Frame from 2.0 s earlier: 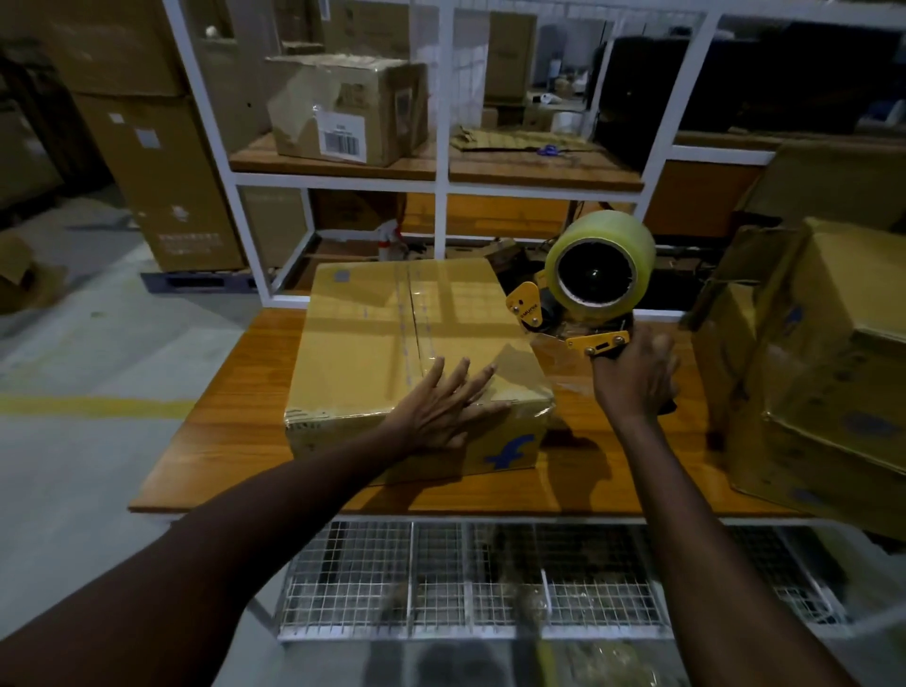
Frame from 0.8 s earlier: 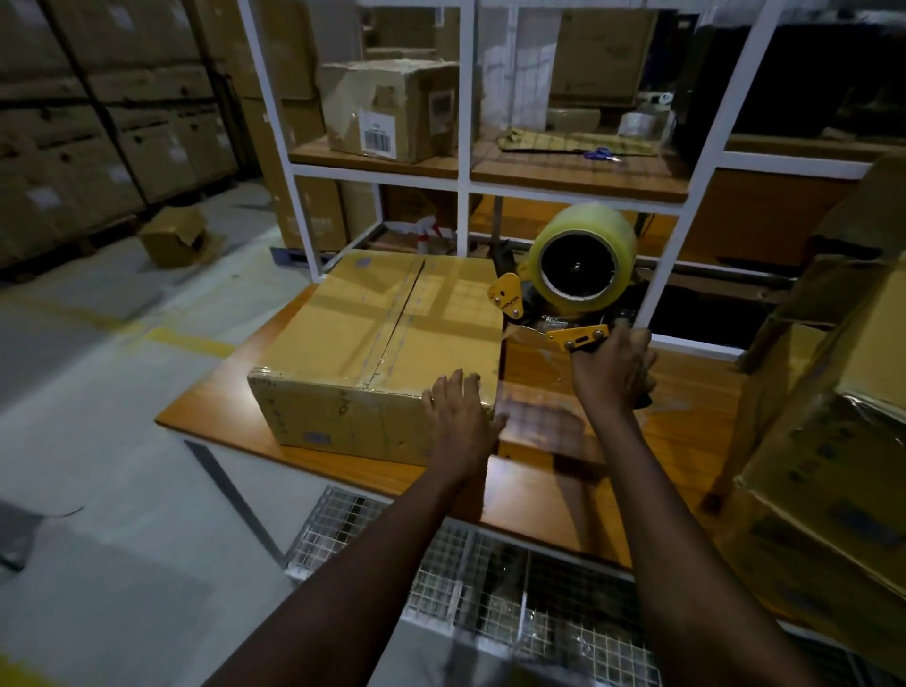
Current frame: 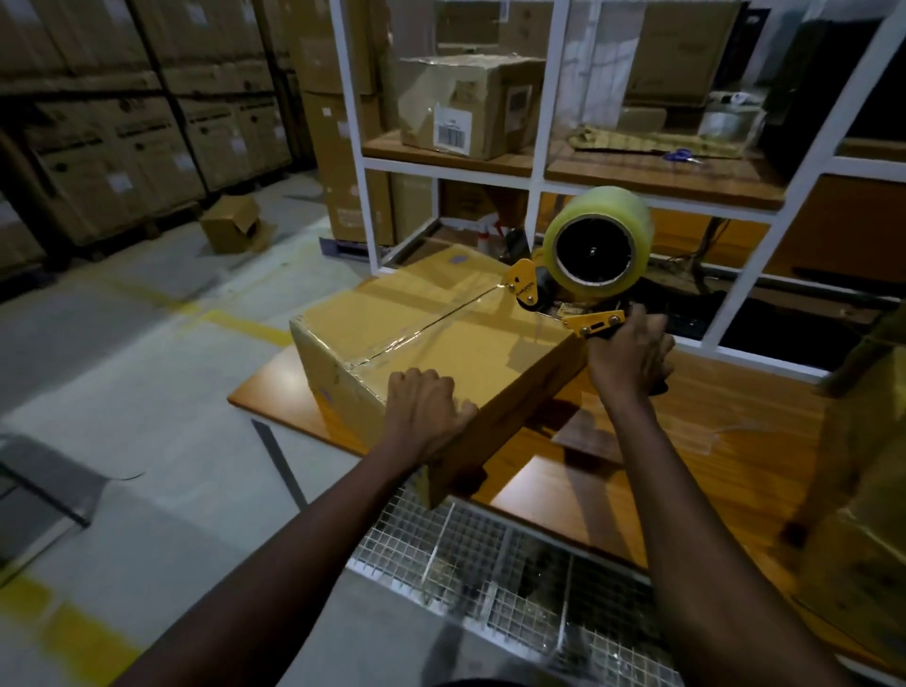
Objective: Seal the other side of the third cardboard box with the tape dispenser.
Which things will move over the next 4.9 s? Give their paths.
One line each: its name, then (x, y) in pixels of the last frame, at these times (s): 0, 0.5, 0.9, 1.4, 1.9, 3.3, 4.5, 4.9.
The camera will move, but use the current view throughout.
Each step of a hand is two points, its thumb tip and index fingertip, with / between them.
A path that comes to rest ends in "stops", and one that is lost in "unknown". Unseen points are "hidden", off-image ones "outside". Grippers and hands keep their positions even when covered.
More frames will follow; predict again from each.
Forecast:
taped cardboard box with blue logo: (442, 361) (423, 362) (358, 357) (382, 365) (392, 356) (377, 346) stops
yellow and black tape dispenser: (582, 283) (505, 265) (507, 269) (507, 282) (397, 265) (349, 307) (338, 348) (336, 351)
left hand: (472, 396)/(443, 398) (377, 426)/(400, 378) (396, 401)/(383, 363) (434, 447)/(434, 383) (318, 414)/(329, 365) (249, 372)/(250, 348) (272, 386)/(260, 370) (280, 421)/(283, 389)
right hand: (597, 329)/(623, 318) (526, 312)/(545, 301) (526, 317)/(547, 305) (524, 328)/(547, 314) (425, 301)/(448, 285) (373, 339)/(390, 324) (371, 364)/(384, 337) (373, 366)/(386, 338)

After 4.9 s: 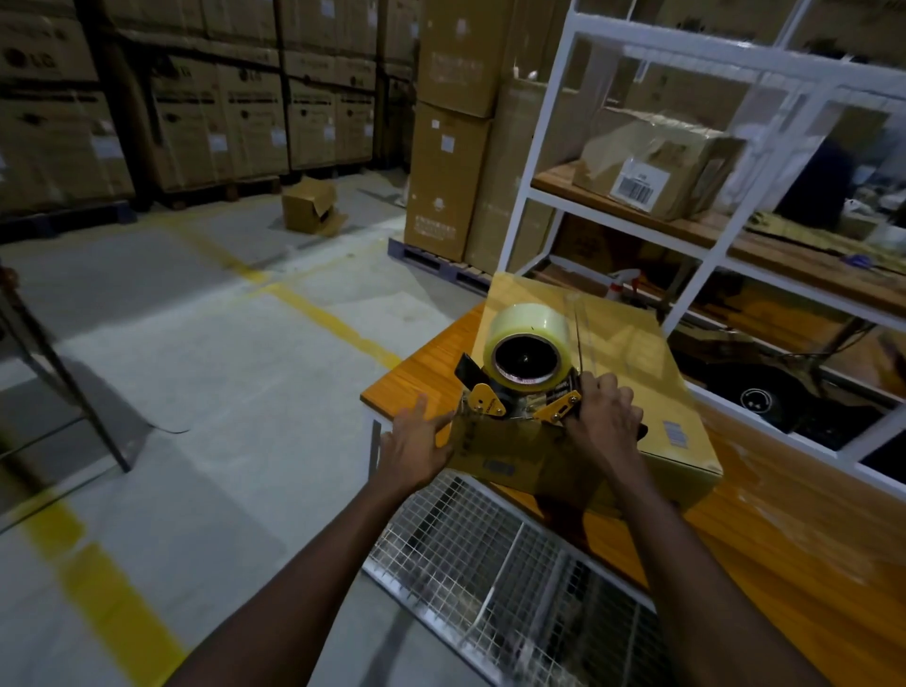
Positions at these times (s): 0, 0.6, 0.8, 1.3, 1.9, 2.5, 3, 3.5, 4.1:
taped cardboard box with blue logo: (578, 392) (581, 391) (582, 393) (603, 392) (622, 402) (629, 411) (634, 411) (621, 409) (620, 408)
yellow and black tape dispenser: (525, 385) (525, 387) (567, 403) (579, 407) (658, 433) (727, 458) (735, 461) (744, 472) (752, 496)
left hand: (455, 443)/(452, 407) (477, 422)/(461, 383) (479, 423)/(461, 397) (510, 445)/(495, 390) (576, 443)/(528, 394) (618, 467)/(562, 412) (675, 500)/(638, 435) (681, 489)/(633, 427) (721, 504)/(676, 440)
right hand: (567, 411)/(582, 386) (572, 415)/(587, 390) (611, 426)/(631, 396) (637, 429)/(646, 399) (724, 456)/(728, 434) (786, 498)/(795, 464) (797, 500)/(803, 467) (798, 518)/(809, 488) (800, 545)/(810, 507)

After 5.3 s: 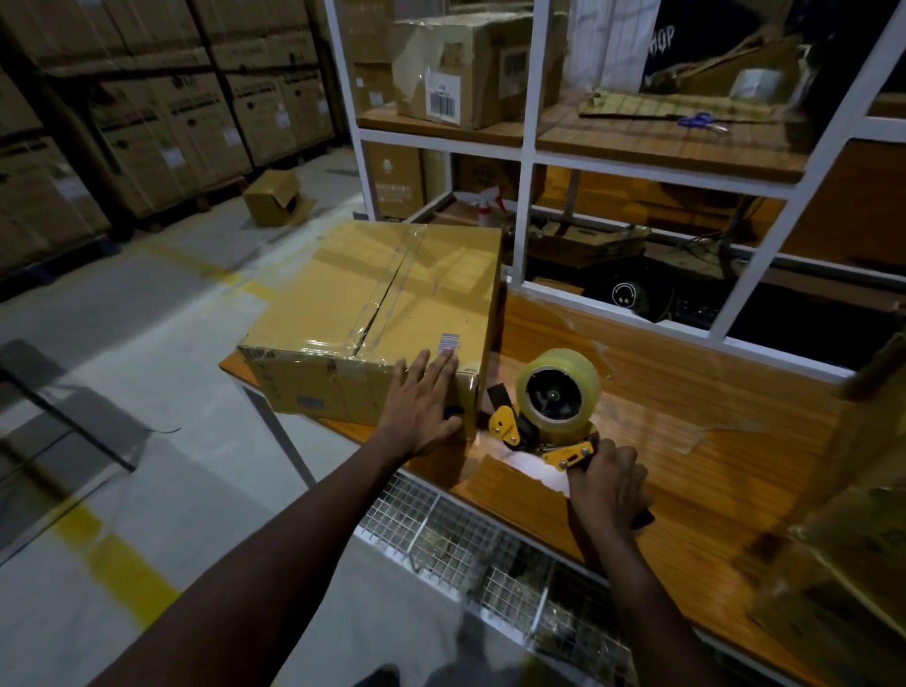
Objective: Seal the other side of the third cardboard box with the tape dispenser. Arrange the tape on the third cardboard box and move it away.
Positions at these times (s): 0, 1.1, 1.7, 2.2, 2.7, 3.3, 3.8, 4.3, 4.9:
left hand: (464, 415)/(451, 355) (453, 408)/(449, 353) (227, 347)/(244, 340) (280, 386)/(240, 348) (251, 360)/(255, 353) (252, 345)/(257, 351) (258, 348)/(233, 320) (286, 351)/(306, 321) (288, 353)/(305, 323)
right hand: (576, 465)/(599, 457) (542, 411)/(593, 391) (308, 336)/(326, 317) (294, 350)/(321, 318) (283, 349)/(321, 319) (294, 350)/(319, 319) (298, 354)/(331, 338) (298, 345)/(313, 309) (359, 347)/(384, 325)

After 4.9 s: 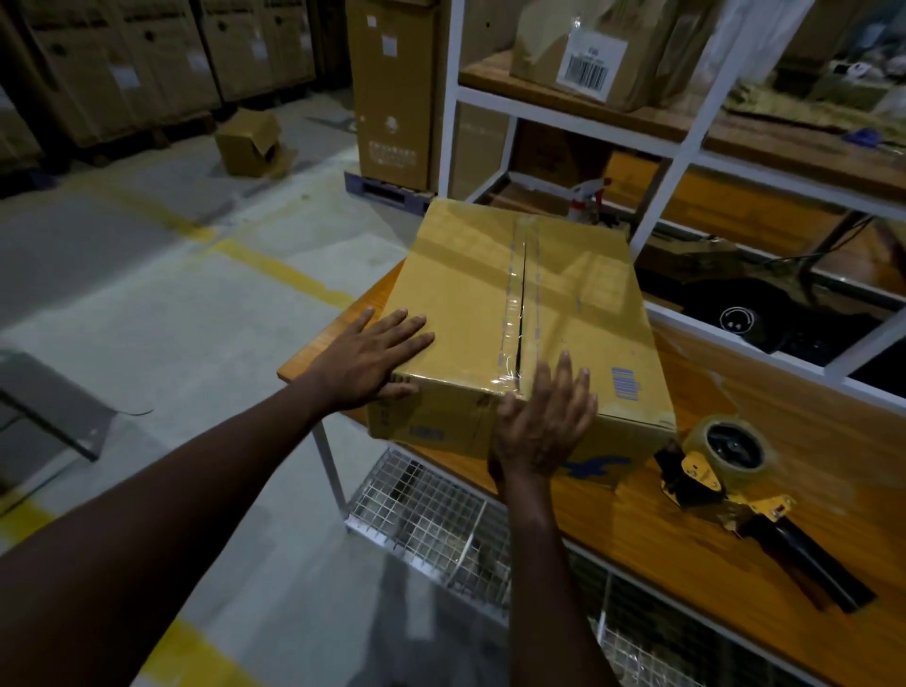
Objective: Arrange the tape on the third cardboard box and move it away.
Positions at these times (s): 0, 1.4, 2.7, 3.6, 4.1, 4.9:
left hand: (420, 384)/(424, 339) (549, 401)/(540, 351) (638, 432)/(624, 376) (481, 385)/(465, 334) (395, 370)/(404, 340) (419, 448)/(408, 369)
right hand: (517, 385)/(547, 357) (582, 433)/(625, 398) (652, 436)/(651, 407) (635, 430)/(659, 386) (616, 437)/(639, 402) (559, 469)/(621, 418)

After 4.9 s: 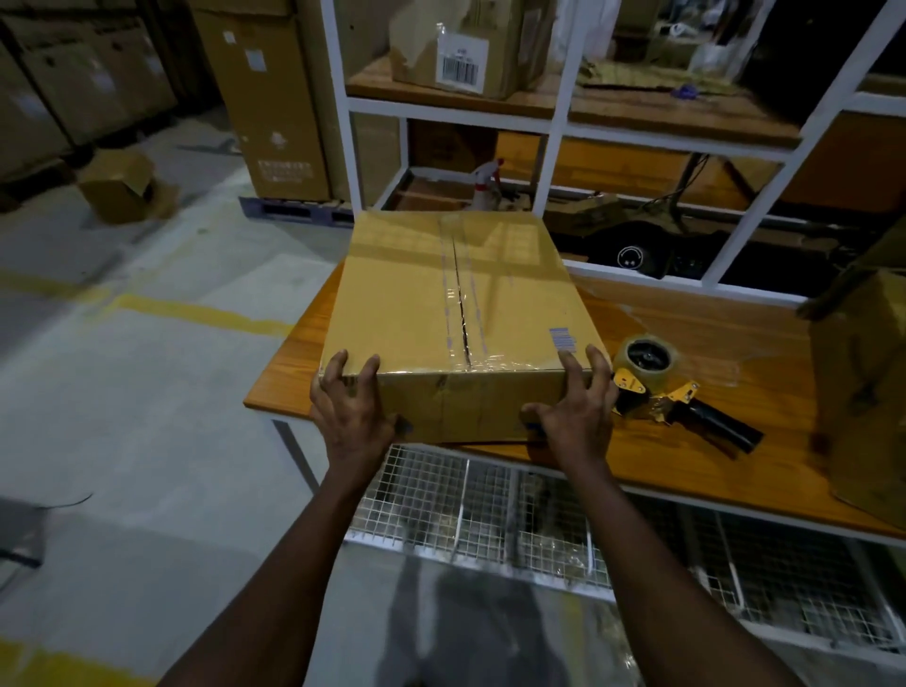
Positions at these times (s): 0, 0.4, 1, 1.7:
taped cardboard box with blue logo: (460, 323) (544, 288) outside outside
left hand: (402, 427)/(375, 360) (469, 406)/(434, 337) outside outside
right hand: (523, 409)/(560, 354) (628, 403)/(691, 333) outside outside

